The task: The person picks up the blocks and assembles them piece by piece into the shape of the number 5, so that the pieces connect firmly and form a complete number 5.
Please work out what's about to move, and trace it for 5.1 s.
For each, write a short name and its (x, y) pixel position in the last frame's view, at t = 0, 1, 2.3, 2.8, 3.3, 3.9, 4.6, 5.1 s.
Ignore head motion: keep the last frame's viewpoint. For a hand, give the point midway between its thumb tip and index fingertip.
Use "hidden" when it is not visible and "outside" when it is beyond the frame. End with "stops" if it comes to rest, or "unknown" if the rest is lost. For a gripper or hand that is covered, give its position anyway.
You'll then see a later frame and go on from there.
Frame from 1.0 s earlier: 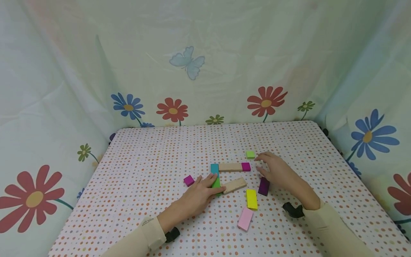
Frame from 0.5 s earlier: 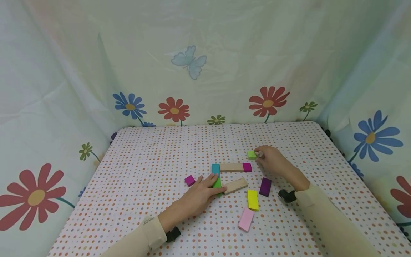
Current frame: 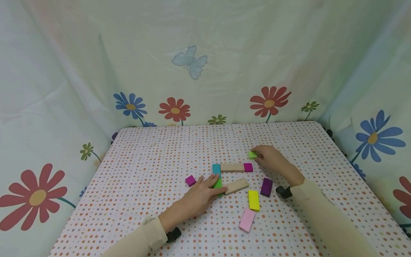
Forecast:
light green square block: (252, 154) (257, 159) (254, 181) stops
right hand: (263, 155) (267, 162) (263, 184) (262, 184) (263, 182) (263, 205) stops

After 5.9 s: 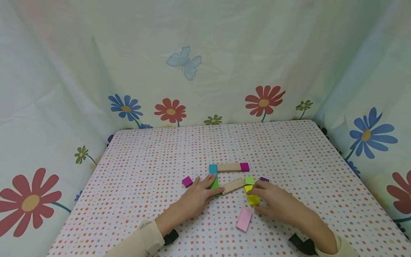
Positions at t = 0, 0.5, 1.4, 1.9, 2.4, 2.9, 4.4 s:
purple rectangular block: (264, 181) (264, 181) (264, 181) (264, 181) (264, 181) (263, 188) (251, 193)
right hand: (259, 205) (252, 225) (254, 224) (254, 222) (254, 219) (266, 193) (260, 200)

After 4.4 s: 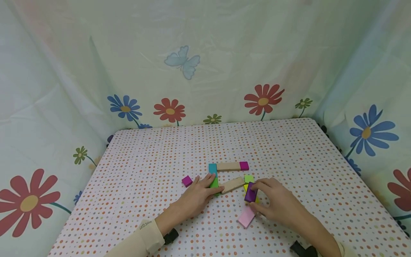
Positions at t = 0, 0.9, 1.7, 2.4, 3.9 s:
purple rectangular block: (251, 192) (229, 223) (229, 224) (229, 224) (225, 227)
right hand: (259, 198) (237, 230) (257, 187) stops

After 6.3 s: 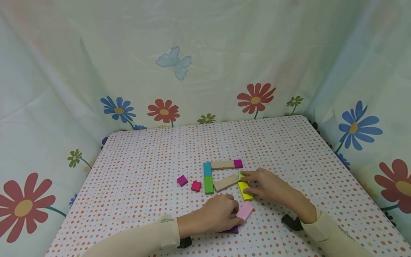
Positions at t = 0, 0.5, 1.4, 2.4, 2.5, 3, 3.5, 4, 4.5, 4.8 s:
pinkish-red square block: (196, 186) (196, 186) (196, 186) (196, 186) (196, 186) (196, 186) (196, 186) (195, 185) (204, 193) (212, 210)
left hand: (250, 219) (252, 219) (231, 230) (239, 232) (240, 230) (215, 190) (206, 186) (205, 185) (214, 193) (222, 211)

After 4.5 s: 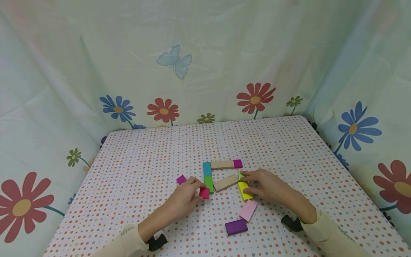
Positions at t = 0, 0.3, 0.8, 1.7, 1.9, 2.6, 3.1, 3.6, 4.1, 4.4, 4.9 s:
pinkish-red square block: (204, 193) (212, 210) (217, 225) (219, 229) stops
magenta square block: (181, 180) (181, 180) (181, 180) (181, 180) (181, 180) (181, 180) (181, 179) (196, 193) (205, 216) (207, 220) (208, 222)
left hand: (214, 193) (222, 211) (227, 228) (229, 229) (226, 217) (193, 179) (191, 180) (205, 196) (215, 219) (217, 223) (218, 225)

